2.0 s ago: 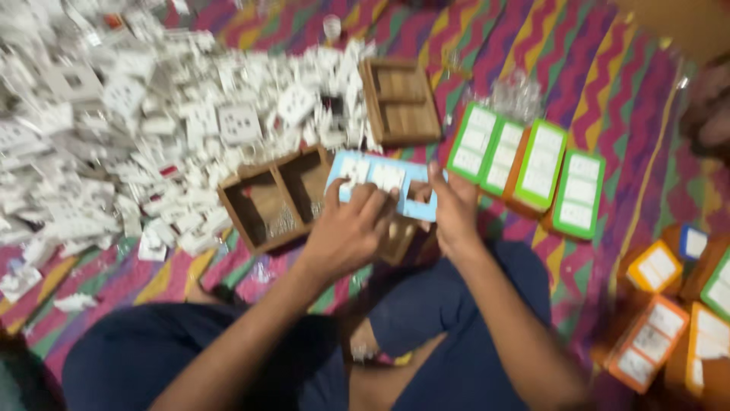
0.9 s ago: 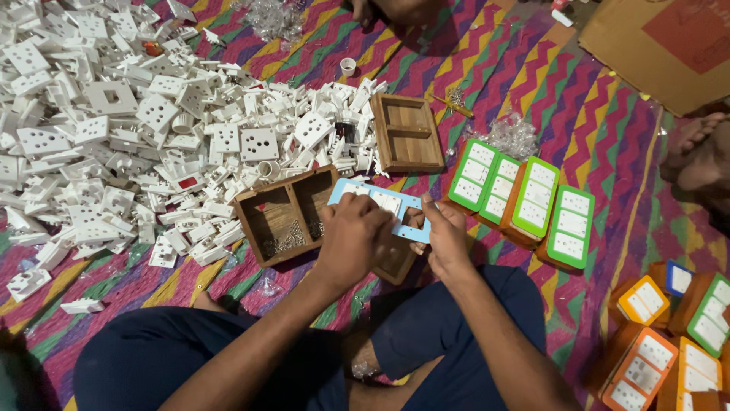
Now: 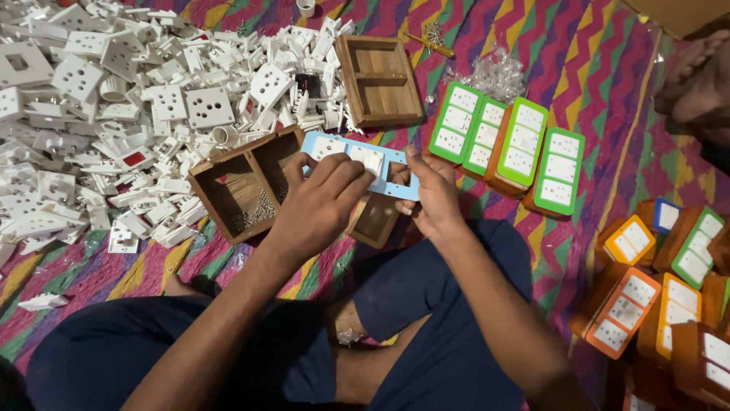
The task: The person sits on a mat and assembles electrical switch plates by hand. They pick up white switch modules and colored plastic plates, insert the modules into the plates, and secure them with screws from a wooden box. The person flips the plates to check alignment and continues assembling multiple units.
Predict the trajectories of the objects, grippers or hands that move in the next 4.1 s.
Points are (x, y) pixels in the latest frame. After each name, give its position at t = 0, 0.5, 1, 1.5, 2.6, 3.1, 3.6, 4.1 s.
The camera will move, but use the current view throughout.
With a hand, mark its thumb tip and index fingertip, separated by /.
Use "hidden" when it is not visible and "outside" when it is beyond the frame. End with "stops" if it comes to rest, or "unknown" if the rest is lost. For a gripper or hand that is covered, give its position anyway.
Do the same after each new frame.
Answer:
light blue switch plate with cream back: (363, 166) (337, 209) (327, 203) (328, 218) (302, 203) (215, 173) outside outside
left hand: (356, 197)/(368, 174) (318, 190)/(316, 185) (312, 177)/(301, 171) (310, 192)/(299, 197) (252, 224)/(284, 195) (211, 183)/(238, 170) outside/(27, 252) outside
right hand: (413, 148)/(396, 170) (392, 161)/(380, 155) (362, 194)/(346, 185) (355, 221)/(340, 197) (368, 189)/(342, 178) (316, 248)/(291, 210) (210, 259)/(191, 240) (104, 229)/(111, 217)

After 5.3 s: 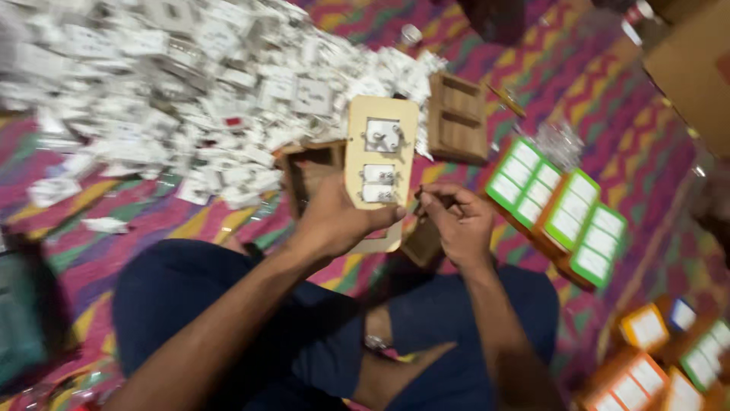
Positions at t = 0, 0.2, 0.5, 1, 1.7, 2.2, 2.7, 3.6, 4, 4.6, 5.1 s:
light blue switch plate with cream back: (380, 169) (422, 192) (416, 179) (410, 181) (407, 177) (401, 181) (402, 187) (382, 180) (393, 187) (396, 183) (380, 178)
left hand: (398, 214)/(399, 192) (432, 237)/(439, 212) (426, 225)/(432, 201) (421, 225)/(426, 201) (418, 220)/(423, 195) (418, 217)/(421, 194) (417, 223)/(422, 196) (395, 221)/(398, 199) (399, 225)/(403, 206) (369, 179)/(385, 181) (361, 163)/(375, 164)
right hand: (427, 202)/(425, 192) (449, 220)/(456, 212) (436, 213)/(441, 202) (424, 213)/(428, 203) (485, 233)/(432, 206) (478, 229)/(435, 199) (453, 236)/(425, 197) (400, 232)/(402, 194) (411, 233)/(421, 210) (420, 215)/(422, 192) (443, 218)/(433, 196)

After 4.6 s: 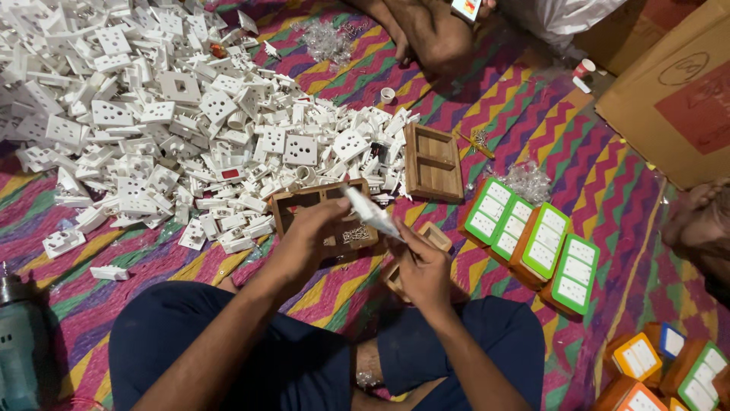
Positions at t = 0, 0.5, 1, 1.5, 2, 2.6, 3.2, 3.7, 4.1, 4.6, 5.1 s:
light blue switch plate with cream back: (372, 213) (355, 207) (332, 205) (325, 188) (321, 176) (305, 166) (252, 145) (300, 161) (312, 163) (249, 131) (259, 125)
small white switch module: hidden hidden hidden hidden hidden hidden hidden (381, 196) (398, 176) hidden hidden
left hand: (345, 208)/(361, 211) (337, 194)/(351, 196) (310, 184)/(311, 202) (303, 170)/(313, 196) (296, 157)/(305, 181) (272, 145)/(284, 161) (214, 122)/(226, 144) (268, 139)/(282, 155) (280, 141)/(290, 155) (207, 109)/(223, 121) (221, 108)/(234, 117)
right hand: (396, 242)/(397, 222) (415, 243)/(405, 224) (400, 244)/(386, 221) (371, 230)/(367, 215) (352, 225)/(355, 218) (364, 229)/(366, 226) (377, 184)/(371, 168) (378, 203)/(385, 193) (389, 185)/(404, 176) (365, 160)/(374, 143) (366, 142)/(367, 138)

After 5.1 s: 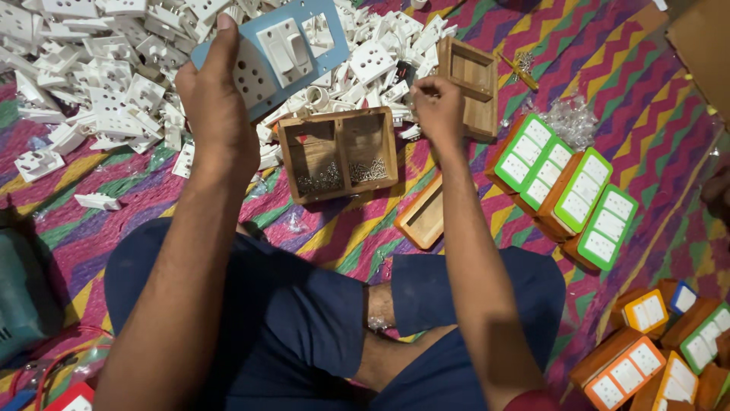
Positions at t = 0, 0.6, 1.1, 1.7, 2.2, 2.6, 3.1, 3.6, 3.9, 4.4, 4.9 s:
light blue switch plate with cream back: (276, 54) (234, 25) (177, 16) (161, 8) (286, 80) (378, 132) (414, 150) (402, 168) (381, 169) (299, 99) (316, 126)
white socket module: hidden hidden hidden (284, 26) (363, 66) (424, 120) (450, 141) (433, 166) (408, 161) (312, 84) (334, 115)
left hand: (224, 27)/(241, 40) outside/(206, 20) outside/(119, 5) outside/(129, 8) (215, 44)/(259, 74) (325, 102)/(350, 122) (380, 118)/(397, 137) (409, 170)/(377, 155) (407, 154)/(368, 159) (297, 85)/(269, 94) (320, 112)/(296, 113)
right hand: (406, 79)/(407, 72) (322, 77)/outside (241, 63)/(254, 13) (281, 31)/(283, 18) (378, 79)/(383, 78) (446, 123)/(447, 128) (459, 146)/(468, 137) (441, 167)/(445, 151) (421, 161)/(425, 142) (367, 179)/(363, 172) (360, 161)/(357, 153)

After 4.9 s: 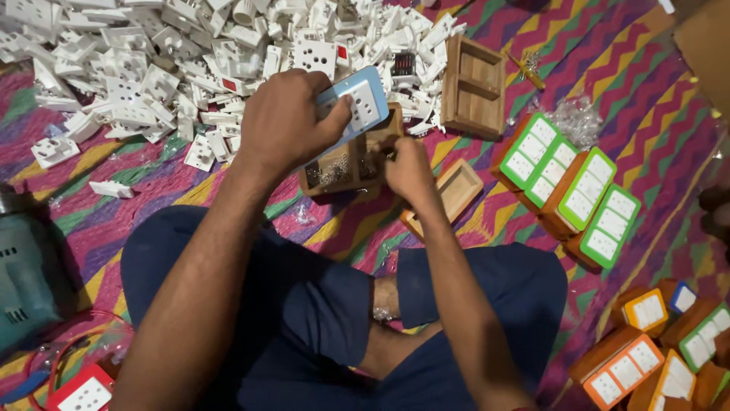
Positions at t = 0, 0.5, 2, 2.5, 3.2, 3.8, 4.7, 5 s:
light blue switch plate with cream back: (342, 116) (367, 130) (337, 105) (342, 112) (344, 115) (349, 118) (347, 124) (346, 124)
white socket module: (359, 106) (388, 127) (355, 88) (362, 95) (363, 96) (368, 100) stops
left hand: (347, 103)/(323, 104) (373, 124)/(352, 121) (339, 89)/(315, 93) (345, 93)/(321, 97) (346, 94)/(323, 99) (351, 98)/(329, 101) stops
right hand: (377, 154)/(375, 146) (412, 122)/(412, 112) (391, 163)/(379, 153) (386, 162)/(373, 150) (391, 162)/(382, 156) (387, 153)/(382, 148) (393, 166)/(381, 155) (385, 157)/(377, 145)

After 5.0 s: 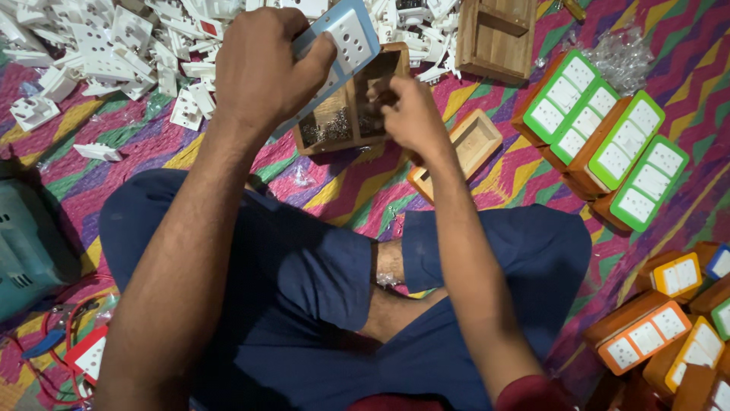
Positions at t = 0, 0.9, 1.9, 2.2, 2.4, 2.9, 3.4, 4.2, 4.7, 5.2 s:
light blue switch plate with cream back: (326, 69) (353, 76) (361, 59) (364, 59) (371, 63) (374, 59) (376, 50) (377, 38) (384, 37) (384, 48)
white socket module: (348, 42) (374, 62) (372, 75) (378, 71) (382, 73) (383, 71) hidden hidden hidden (397, 50)
small metal screw: hidden (389, 54) (370, 61) (375, 58) (378, 58) (379, 64) hidden hidden hidden hidden
left hand: (327, 37)/(304, 43) (356, 59)/(333, 63) (363, 68)/(340, 67) (364, 65)/(341, 67) (371, 70)/(348, 73) (373, 71)/(355, 68) (373, 76)/(349, 69) (364, 61)/(348, 56) (369, 56)/(346, 61) (381, 56)/(353, 66)
right hand: (382, 109)/(372, 95) (396, 57)/(395, 44) (380, 60)/(381, 52) (381, 58)/(381, 52) (387, 58)/(387, 55) (395, 62)/(392, 54) (390, 60)/(394, 57) (387, 46)/(391, 45) (406, 50)/(403, 53) (408, 46)/(405, 50)

